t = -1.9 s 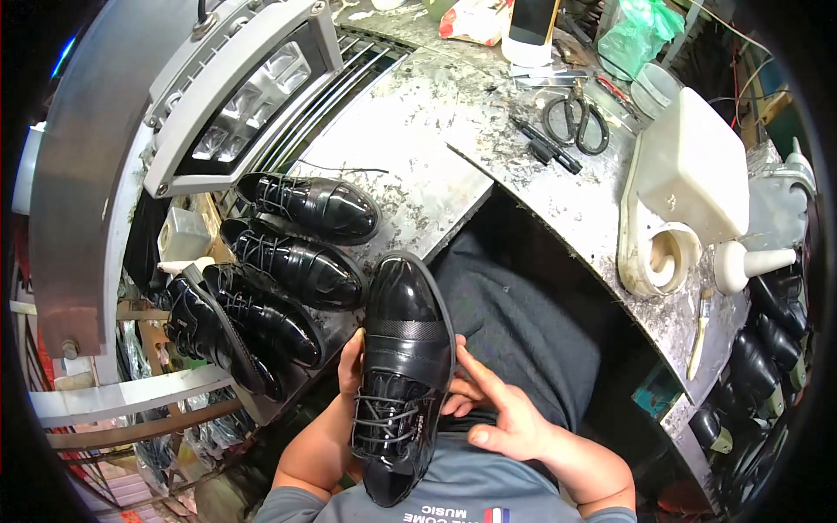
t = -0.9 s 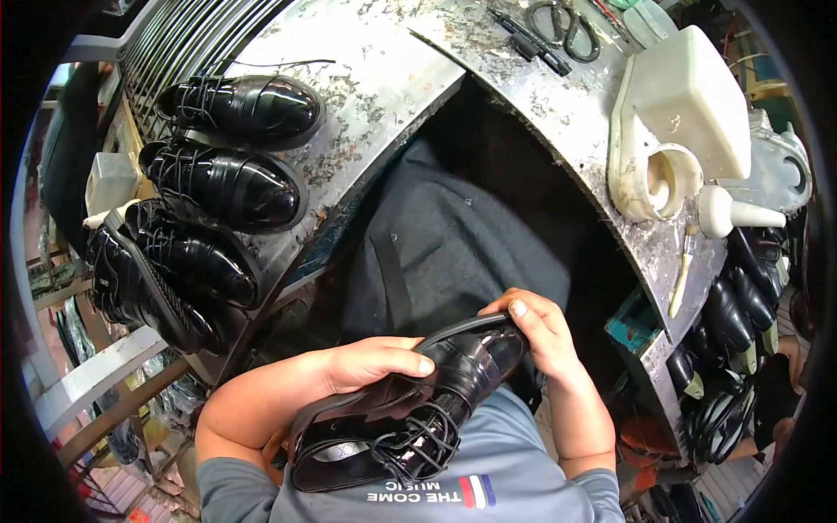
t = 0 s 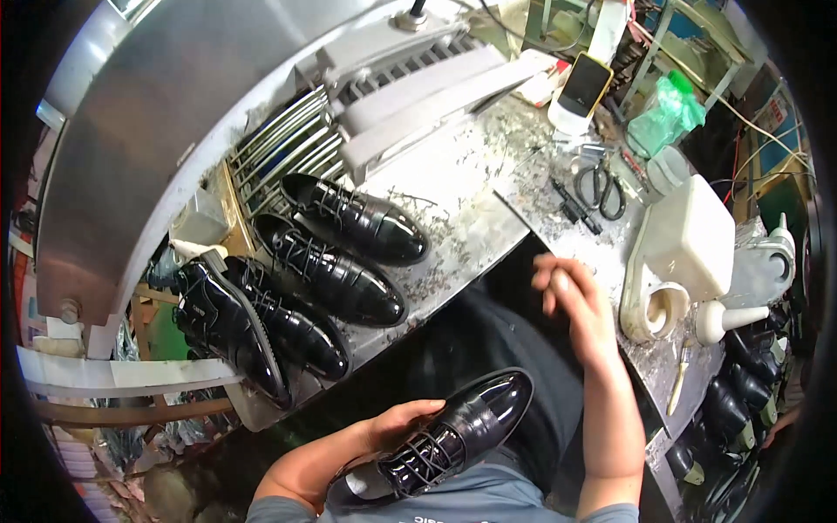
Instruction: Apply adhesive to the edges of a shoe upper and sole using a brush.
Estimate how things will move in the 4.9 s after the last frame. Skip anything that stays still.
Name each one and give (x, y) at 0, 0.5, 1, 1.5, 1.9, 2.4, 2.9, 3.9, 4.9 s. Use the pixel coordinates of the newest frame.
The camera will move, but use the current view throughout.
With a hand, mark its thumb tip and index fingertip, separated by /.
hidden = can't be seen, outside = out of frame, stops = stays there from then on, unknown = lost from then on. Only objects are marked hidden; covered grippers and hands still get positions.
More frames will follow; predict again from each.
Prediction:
black patent lace-up shoe: (445, 435) (435, 447) (421, 442) (418, 436) (420, 437) (426, 435) (457, 433) (468, 470) (472, 477)
thin blue brush: hidden hidden hidden (365, 88) (443, 104) (534, 136) (616, 278) (568, 399) (630, 415)
thin blue brush: hidden hidden hidden hidden hidden (531, 133) (586, 157) stops
left hand: (443, 404)/(475, 426) (441, 411)/(465, 429) (426, 401)/(448, 423) (421, 402)/(445, 417) (423, 404)/(437, 414) (429, 396)/(451, 420) (462, 401)/(492, 402) (472, 463)/(482, 457) (499, 451)/(489, 471)
right hand: (554, 278)/(541, 263) (500, 208)/(491, 206) (461, 168)/(459, 174) (398, 139)/(401, 88) (376, 126)/(387, 101) (550, 153)/(552, 160) (613, 295)/(612, 271) (584, 417)/(565, 382) (625, 417)/(623, 406)

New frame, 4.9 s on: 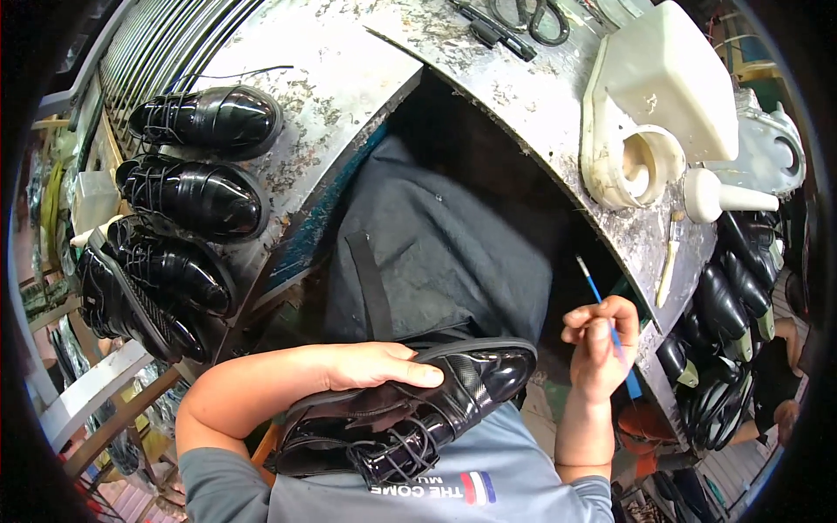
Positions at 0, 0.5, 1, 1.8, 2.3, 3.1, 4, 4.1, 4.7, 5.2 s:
black patent lace-up shoe: (412, 409) (407, 393) (411, 397) (403, 415) (403, 419) (402, 419) (408, 406) (411, 404) (414, 410) (403, 418)
thin blue brush: (608, 323) (704, 311) (682, 246) (560, 354) (531, 351) (530, 352) (693, 289) (698, 272) (694, 272) (539, 363)
left hand: (435, 374)/(435, 394) (431, 366)/(417, 387) (435, 368)/(423, 390) (435, 390)/(437, 402) (439, 392)/(439, 403) (440, 393)/(447, 397) (430, 388)/(439, 395) (429, 388)/(439, 395) (445, 384)/(454, 393) (445, 392)/(454, 394)
right hand: (601, 324)/(598, 304) (689, 299)/(690, 282) (665, 234)/(663, 221) (526, 367)/(520, 359) (498, 365)/(490, 358) (500, 366)/(493, 360) (649, 281)/(645, 271) (668, 263)/(665, 254) (680, 263)/(679, 250) (511, 378)/(506, 366)

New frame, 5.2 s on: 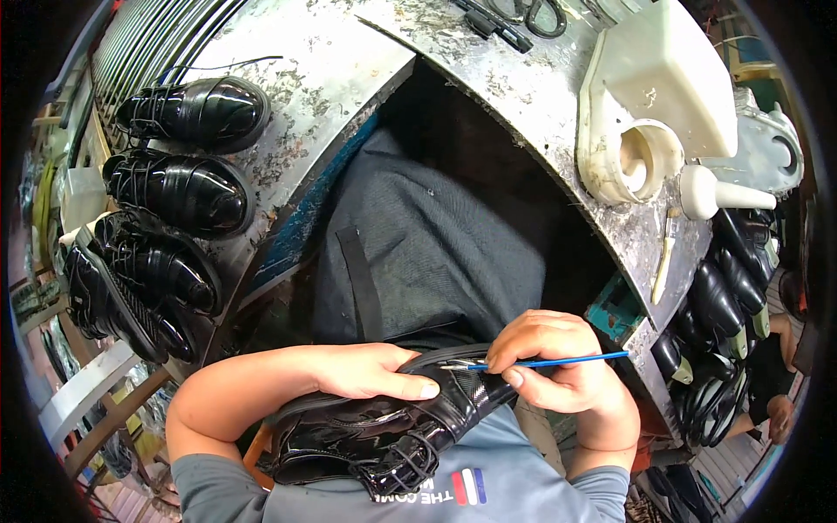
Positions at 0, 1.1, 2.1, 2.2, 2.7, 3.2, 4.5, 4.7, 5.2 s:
black patent lace-up shoe: (395, 418) (395, 421) (409, 411) (410, 415) (398, 413) (398, 413) (380, 301) (386, 322) (397, 320)
thin blue brush: (536, 362) (537, 358) (703, 247) (707, 254) (561, 363) (549, 360) (488, 290) (482, 300) (510, 281)
left hand: (438, 392)/(447, 393) (434, 396)/(442, 396) (454, 374)/(440, 397) (455, 378)/(446, 398) (444, 381)/(430, 397) (449, 382)/(433, 398) (293, 267)/(411, 244) (313, 299)/(397, 257) (401, 271)/(340, 167)
right hand: (507, 376)/(501, 365) (507, 369)/(502, 362) (686, 227)/(685, 215) (695, 239)/(694, 224) (531, 374)/(527, 363) (517, 369)/(510, 362) (454, 316)/(464, 258) (443, 326)/(453, 268) (463, 308)/(478, 254)

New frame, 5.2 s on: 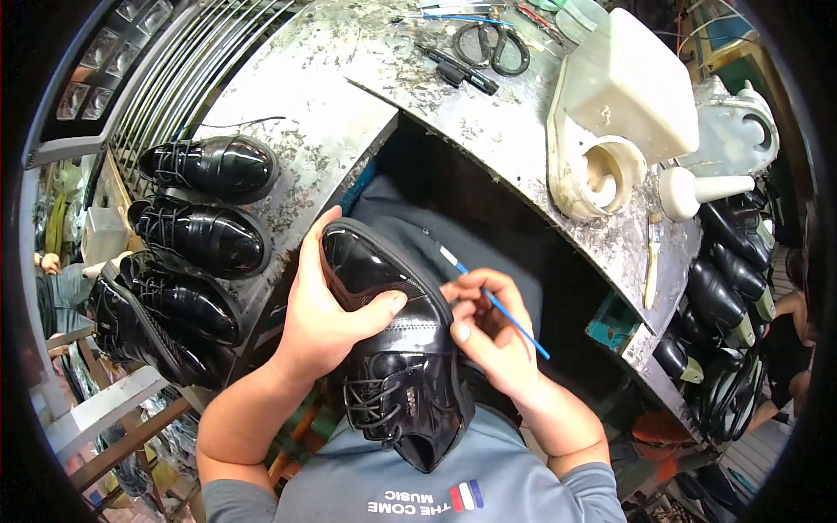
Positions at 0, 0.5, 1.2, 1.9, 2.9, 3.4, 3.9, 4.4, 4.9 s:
black patent lace-up shoe: (396, 340) (421, 340) (432, 338) (427, 337) (430, 335) (430, 336) (432, 338) (419, 336) (400, 343)
thin blue brush: (493, 301) (515, 274) (650, 258) (593, 329) (528, 364) (531, 374) (546, 369) (511, 342) (469, 381)
left hand: (397, 297)/(341, 213) (431, 295)/(374, 203) (439, 297)/(390, 203) (436, 290)/(386, 200) (439, 293)/(393, 199) (438, 293)/(384, 201) (440, 301)/(385, 199) (421, 296)/(371, 197) (399, 303)/(352, 206)
right hand: (453, 327)/(463, 280) (468, 292)/(483, 256) (638, 239)/(634, 228) (579, 318)/(577, 292) (508, 348)/(504, 329) (512, 357)/(508, 340) (527, 349)/(524, 332) (478, 364)/(481, 317) (443, 400)/(436, 336)

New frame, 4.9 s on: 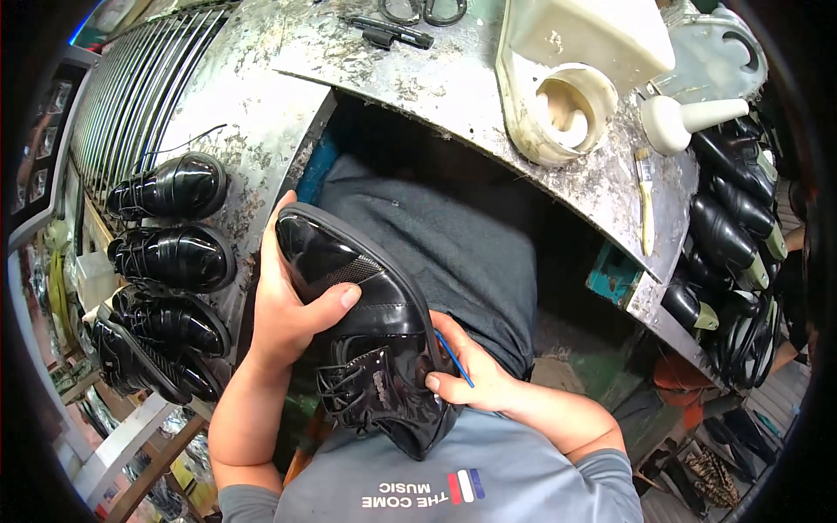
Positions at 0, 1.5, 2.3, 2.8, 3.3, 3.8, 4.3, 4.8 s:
black patent lace-up shoe: (169, 188) (169, 188) (169, 188) (159, 175) (422, 297) (435, 375) (427, 383) (414, 403)
thin blue brush: (454, 358) (503, 312) (508, 303) (500, 314) (597, 286) (548, 299) (535, 311) (524, 335)
right hand: (427, 383)/(415, 313) (489, 337)/(468, 284) (485, 323)/(476, 281) (469, 330)/(467, 295) (570, 317)/(583, 220) (522, 307)/(526, 264) (505, 323)/(512, 279) (488, 363)/(500, 308)

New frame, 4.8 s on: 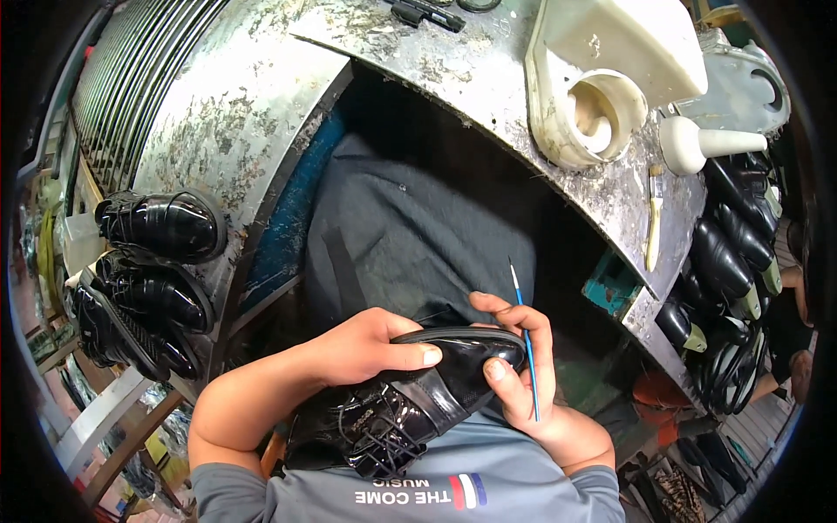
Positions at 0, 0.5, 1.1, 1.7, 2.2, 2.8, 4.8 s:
thin blue brush: (526, 340) (530, 332) (598, 303) (666, 196) (626, 273) (528, 336) (575, 300)
left hand: (437, 353)/(438, 366) (439, 357)/(434, 369) (439, 357)/(436, 367) (431, 354)/(435, 360) (435, 367)/(438, 368) (436, 369)/(441, 368) (423, 347)/(431, 349)
right hand: (487, 365)/(503, 310) (489, 361)/(507, 301) (608, 313)/(578, 264) (641, 174)/(638, 167) (612, 270)/(605, 253) (495, 346)/(490, 339) (550, 300)/(531, 283)

